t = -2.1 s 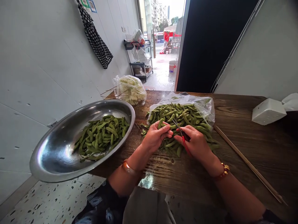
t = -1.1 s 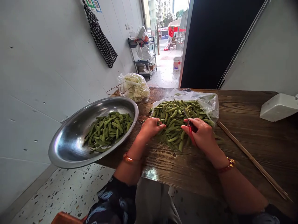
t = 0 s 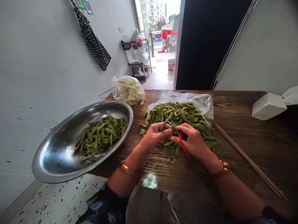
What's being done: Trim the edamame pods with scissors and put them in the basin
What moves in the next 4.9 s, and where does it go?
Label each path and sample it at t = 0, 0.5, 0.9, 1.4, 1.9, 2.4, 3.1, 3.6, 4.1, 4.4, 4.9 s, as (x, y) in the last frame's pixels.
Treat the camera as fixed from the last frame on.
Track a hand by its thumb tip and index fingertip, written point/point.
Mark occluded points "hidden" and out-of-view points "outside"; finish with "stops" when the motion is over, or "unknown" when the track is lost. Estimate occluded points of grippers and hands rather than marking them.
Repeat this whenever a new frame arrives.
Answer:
red-handled scissors: (180, 136) (179, 137) (180, 136) (178, 135) (181, 132) (180, 133) (187, 128) (184, 131) (180, 134) stops
green edamame pod: (163, 126) (163, 126) (161, 124) (164, 124) (170, 125) (170, 124) (170, 131) hidden hidden hidden hidden
green edamame pod: hidden hidden hidden hidden hidden hidden hidden (158, 121) (166, 128) (165, 127) (164, 126)
left hand: (173, 130)/(172, 131) (171, 130)/(170, 132) (168, 128)/(166, 129) (165, 123)/(163, 121) (171, 127)/(170, 126) (167, 124)/(165, 124) (170, 133)/(169, 132) (167, 123)/(165, 128) (174, 129)/(173, 132) (174, 129)/(175, 130) (173, 129)/(171, 131)
right hand: (171, 138)/(173, 130) (172, 138)/(173, 135) (173, 136)/(174, 133) (171, 138)/(172, 129) (173, 135)/(174, 129) (173, 135)/(174, 128) (179, 129)/(180, 123) (176, 132)/(177, 125) (173, 136)/(174, 130) (172, 137)/(173, 132) (172, 136)/(173, 135)

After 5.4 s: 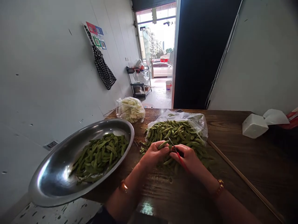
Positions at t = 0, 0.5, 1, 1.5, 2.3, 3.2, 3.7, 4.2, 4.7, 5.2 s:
red-handled scissors: (177, 153) (177, 155) (177, 153) (175, 152) (191, 144) (193, 143) (193, 142) (177, 152) stops
green edamame pod: hidden hidden hidden hidden hidden hidden (167, 140) (164, 143) (166, 148) (163, 143)
left hand: (169, 149)/(167, 152) (162, 140)/(160, 140) (170, 146)/(167, 146) (168, 142)/(166, 148) (117, 138)/(115, 131) (183, 155)/(179, 149) (171, 144)/(173, 144) (165, 144)/(169, 142) (171, 151)/(172, 152) (167, 145)/(167, 145)
right hand: (170, 154)/(170, 153) (170, 156)/(170, 149) (170, 155)/(172, 150) (169, 153)/(171, 151) (184, 142)/(183, 140) (187, 138)/(186, 136) (186, 139)/(185, 137) (172, 157)/(171, 149) (169, 159)/(171, 154) (170, 156)/(170, 151)

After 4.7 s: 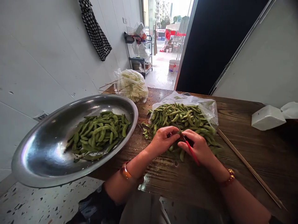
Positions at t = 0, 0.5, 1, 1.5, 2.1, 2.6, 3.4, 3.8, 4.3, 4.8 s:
red-handled scissors: (185, 140) (187, 139) (185, 140) (186, 141) (194, 136) (191, 135) (185, 141) (185, 142) (183, 141) (187, 138)
green edamame pod: (175, 133) (171, 126) (172, 127) (175, 130) hidden hidden hidden hidden hidden hidden
green edamame pod: hidden hidden hidden hidden hidden (168, 130) (172, 134) (172, 134) (172, 134) (173, 127)
left hand: (181, 136)/(181, 137) (176, 130)/(175, 129) (173, 126)/(170, 127) (175, 128)/(172, 130) (176, 133)/(174, 134) (175, 133)/(172, 134) (182, 136)/(182, 136) (182, 136)/(182, 136) (181, 137)/(181, 136) (171, 125)/(167, 127)
right hand: (177, 144)/(178, 139) (178, 141)/(178, 136) (177, 143)/(179, 133) (178, 141)/(179, 135) (186, 134)/(186, 129) (183, 137)/(183, 130) (177, 144)/(177, 135) (176, 144)/(178, 136) (177, 143)/(179, 139) (179, 140)/(179, 134)

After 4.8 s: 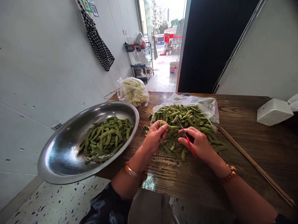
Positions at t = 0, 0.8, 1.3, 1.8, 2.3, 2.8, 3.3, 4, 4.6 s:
red-handled scissors: (186, 137) (186, 137) (188, 134) (188, 136) (184, 139) (184, 139) (186, 137) (186, 137) (180, 139)
green edamame pod: hidden hidden hidden (164, 129) (174, 132) (172, 134) (166, 129) (175, 129) (169, 130)
left hand: (169, 125)/(166, 127) (173, 128)/(170, 129) (167, 127)/(164, 127) (170, 129)/(168, 131) (179, 134)/(175, 135) (179, 136)/(178, 137) (169, 125)/(164, 126) (174, 129)/(170, 130) (170, 125)/(166, 129)
right hand: (178, 139)/(179, 134) (178, 139)/(178, 135) (181, 136)/(181, 132) (180, 137)/(180, 132) (177, 142)/(177, 135) (177, 141)/(178, 137) (178, 139)/(179, 135) (178, 139)/(179, 135) (174, 142)/(176, 140)

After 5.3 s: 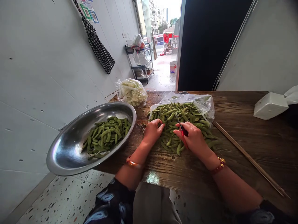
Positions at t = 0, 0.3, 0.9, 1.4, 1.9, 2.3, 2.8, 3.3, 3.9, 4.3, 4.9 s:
green edamame pod: hidden hidden (168, 127) (167, 129) (167, 130) (165, 125) (167, 125) (167, 126) (151, 122) hidden hidden
left hand: (165, 124)/(163, 126) (165, 127)/(164, 127) (170, 129)/(171, 128) (174, 129)/(173, 130) (175, 130)/(174, 132) (164, 122)/(161, 123) (167, 124)/(166, 125) (167, 123)/(165, 125) (157, 119)/(156, 121) (123, 124)/(121, 116) (165, 133)/(162, 128)
right hand: (175, 131)/(176, 127) (174, 132)/(175, 128) (172, 136)/(173, 129) (171, 137)/(172, 130) (172, 137)/(173, 134) (172, 136)/(172, 131) (172, 136)/(172, 130) (171, 135)/(172, 133) (177, 130)/(179, 128) stops

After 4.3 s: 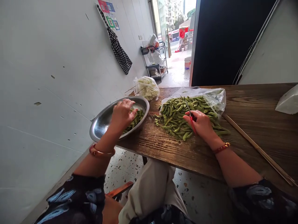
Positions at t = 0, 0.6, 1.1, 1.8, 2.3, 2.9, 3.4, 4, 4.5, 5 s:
red-handled scissors: (191, 116) (190, 118) (191, 115) (189, 118) (185, 122) (185, 123) (184, 124) (187, 120) stops
left hand: (139, 110)/(138, 104) (174, 122)/(171, 118) (179, 114)/(178, 115) (175, 112)/(177, 111) (177, 113)/(178, 115) (181, 118)/(182, 118) (180, 118)/(181, 119) (173, 111)/(172, 112) (173, 111)/(172, 112) (171, 109)/(170, 111)
right hand: (184, 117)/(186, 116) (183, 117)/(185, 116) (185, 115)/(186, 114) (182, 118)/(183, 115) (179, 124)/(180, 118) (178, 125)/(180, 120) (179, 125)/(180, 123) (180, 120)/(181, 117) (179, 121)/(181, 117) (181, 119)/(183, 117)

